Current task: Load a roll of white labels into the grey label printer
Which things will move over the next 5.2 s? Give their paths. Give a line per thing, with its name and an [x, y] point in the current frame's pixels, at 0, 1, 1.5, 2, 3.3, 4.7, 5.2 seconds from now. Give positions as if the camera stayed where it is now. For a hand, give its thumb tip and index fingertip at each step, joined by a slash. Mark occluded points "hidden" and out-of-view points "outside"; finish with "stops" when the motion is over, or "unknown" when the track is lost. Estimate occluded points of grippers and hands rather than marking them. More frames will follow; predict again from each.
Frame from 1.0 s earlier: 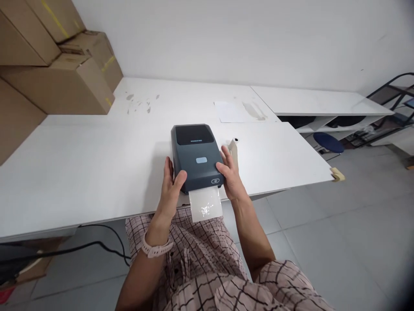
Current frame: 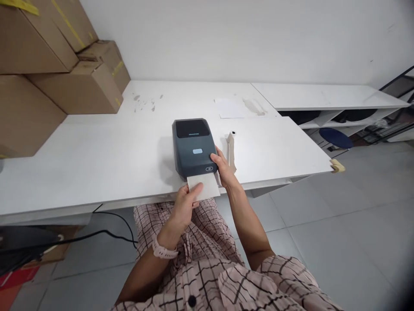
grey label printer: [195, 148] [194, 146] [195, 147] [197, 143] [191, 123] [192, 126] [191, 127]
large roll of wide white labels: [204, 187] [203, 186] [203, 186] [203, 186] [191, 141] [217, 127] [217, 127]
small roll of narrow white labels: [231, 138] [231, 138] [231, 138] [231, 138] [231, 138] [194, 134] [181, 141]
left hand: [203, 183]/[202, 187] [188, 166]/[171, 153] [169, 166]/[173, 152] [165, 160]/[171, 144] [179, 150]/[182, 141] [179, 149]/[182, 137] [181, 148]/[174, 133]
right hand: [210, 153]/[209, 143] [197, 149]/[210, 131] [222, 144]/[214, 137] [225, 138]/[215, 129] [195, 151]/[177, 130] [200, 145]/[190, 137] [196, 169]/[185, 162]

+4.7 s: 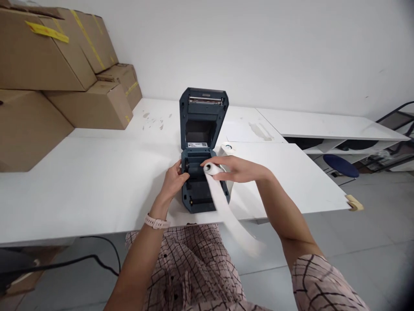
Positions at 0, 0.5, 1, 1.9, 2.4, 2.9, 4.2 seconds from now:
grey label printer: [203, 152] [202, 153] [200, 153] [198, 153] [197, 153] [202, 154] [205, 177]
small roll of narrow white labels: [211, 170] [194, 174] [196, 174] [198, 176] [196, 177] [201, 178] [216, 219]
left hand: [188, 177]/[191, 162] [189, 175]/[183, 157] [193, 175]/[182, 157] [195, 174]/[182, 156] [190, 168]/[183, 153] [205, 207]/[178, 182] [208, 215]/[203, 238]
right hand: [214, 178]/[202, 167] [206, 205]/[194, 194] [207, 213]/[198, 201] [213, 214]/[206, 208] [221, 232]/[207, 210] unknown

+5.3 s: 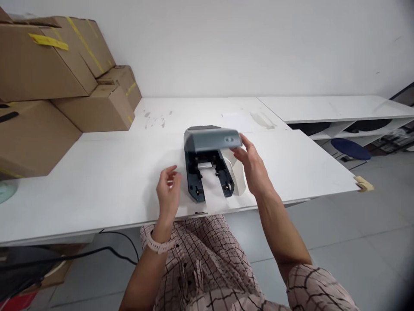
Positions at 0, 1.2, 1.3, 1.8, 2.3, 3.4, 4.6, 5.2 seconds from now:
grey label printer: [208, 160] [204, 147] [204, 147] [204, 146] [206, 146] [202, 146] [209, 154] [209, 166]
large roll of wide white labels: [232, 161] [232, 161] [232, 161] [232, 142] [221, 141] [203, 162] stops
small roll of narrow white labels: [205, 167] [260, 159] [256, 160] [247, 168] stops
left hand: [179, 173]/[178, 169] [191, 166]/[183, 149] [191, 166]/[183, 149] [191, 166]/[185, 148] [189, 167]/[185, 149] [190, 167]/[187, 151] [186, 198]/[180, 183] [200, 181]/[191, 168]
right hand: [247, 147]/[236, 133] [255, 167]/[253, 159] [252, 167]/[251, 160] [235, 151]/[231, 134] [222, 146]/[215, 135] [205, 206]/[196, 182] [247, 118]/[221, 111] [226, 175]/[224, 166]

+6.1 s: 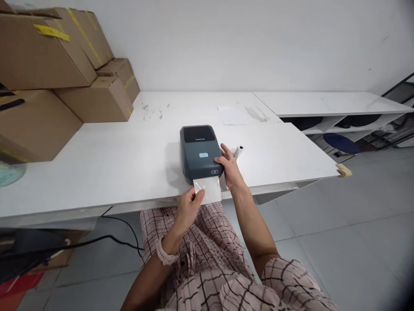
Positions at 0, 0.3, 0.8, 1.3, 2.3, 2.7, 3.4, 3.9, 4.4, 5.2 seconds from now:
grey label printer: [201, 152] [200, 152] [201, 150] [202, 152] [198, 130] stops
large roll of wide white labels: [208, 189] [208, 190] [208, 190] [208, 190] [208, 190] [196, 147] [226, 126] [225, 136] stops
small roll of narrow white labels: [239, 151] [239, 151] [239, 151] [239, 151] [239, 151] [239, 151] [239, 151] [235, 145] [201, 136] [196, 150]
left hand: [207, 188]/[200, 200] [187, 180]/[186, 185] [195, 169]/[180, 157] [177, 169]/[179, 156] [189, 152]/[179, 133] [186, 152]/[183, 140] [186, 153]/[182, 140] [186, 153]/[182, 140] [186, 153]/[182, 140] [192, 151]/[178, 137]
right hand: [214, 156]/[219, 143] [205, 152]/[216, 135] [204, 152]/[215, 132] [224, 141]/[216, 136] [202, 86]/[215, 69] [194, 155]/[183, 136] [223, 131]/[222, 112] [241, 152]/[238, 141] [210, 148]/[200, 142] [200, 177]/[189, 164]

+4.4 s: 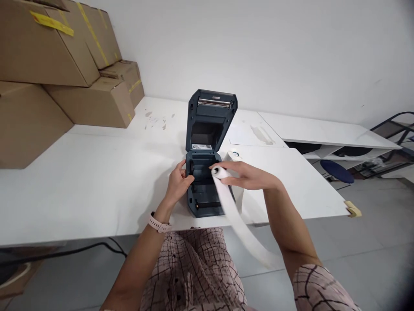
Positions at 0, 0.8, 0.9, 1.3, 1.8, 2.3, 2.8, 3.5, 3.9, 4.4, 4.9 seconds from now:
grey label printer: [207, 154] [208, 153] [208, 154] [207, 154] [209, 156] [214, 183] [213, 186] [210, 185] [210, 182] [218, 187] [211, 158]
small roll of narrow white labels: [219, 173] [207, 180] [207, 180] [208, 180] [217, 232] [217, 232] [217, 232] [213, 227] [208, 181] stops
right hand: [225, 182]/[211, 171] [207, 215]/[197, 198] [206, 215]/[195, 198] [207, 218]/[198, 198] [247, 100]/[234, 95] [234, 189]/[231, 170] [228, 191]/[225, 176] [221, 188]/[229, 167] [214, 185]/[227, 159] [262, 171]/[243, 153] [208, 162]/[201, 154]

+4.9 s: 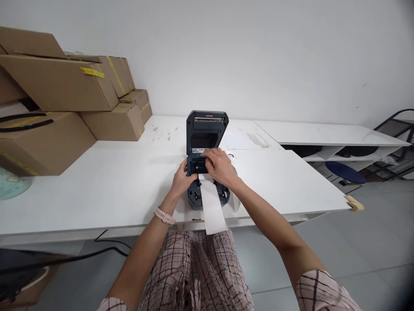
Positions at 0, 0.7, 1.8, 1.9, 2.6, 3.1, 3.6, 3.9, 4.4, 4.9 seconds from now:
grey label printer: [207, 157] [207, 168] [206, 159] [205, 157] stops
large roll of wide white labels: [231, 157] [231, 157] [231, 157] [231, 157] [231, 157] [231, 157] [226, 152] [205, 170] stops
small roll of narrow white labels: [206, 177] [203, 173] [203, 174] [202, 172] [248, 167] [238, 193] stops
left hand: [196, 175]/[190, 157] [193, 177]/[184, 154] [193, 176]/[184, 155] [192, 176]/[184, 156] [193, 174]/[184, 156] [193, 175]/[184, 156] [192, 174]/[184, 156] [192, 174]/[177, 155] [193, 172]/[180, 154] [193, 171]/[184, 156]
right hand: [204, 160]/[198, 154] [199, 170]/[194, 153] [197, 162]/[193, 160] [201, 165]/[197, 168] [246, 173]/[247, 166] [236, 166]/[232, 151] [218, 162]/[212, 149] [203, 179]/[194, 167] [198, 211]/[194, 188] [193, 221]/[193, 188]

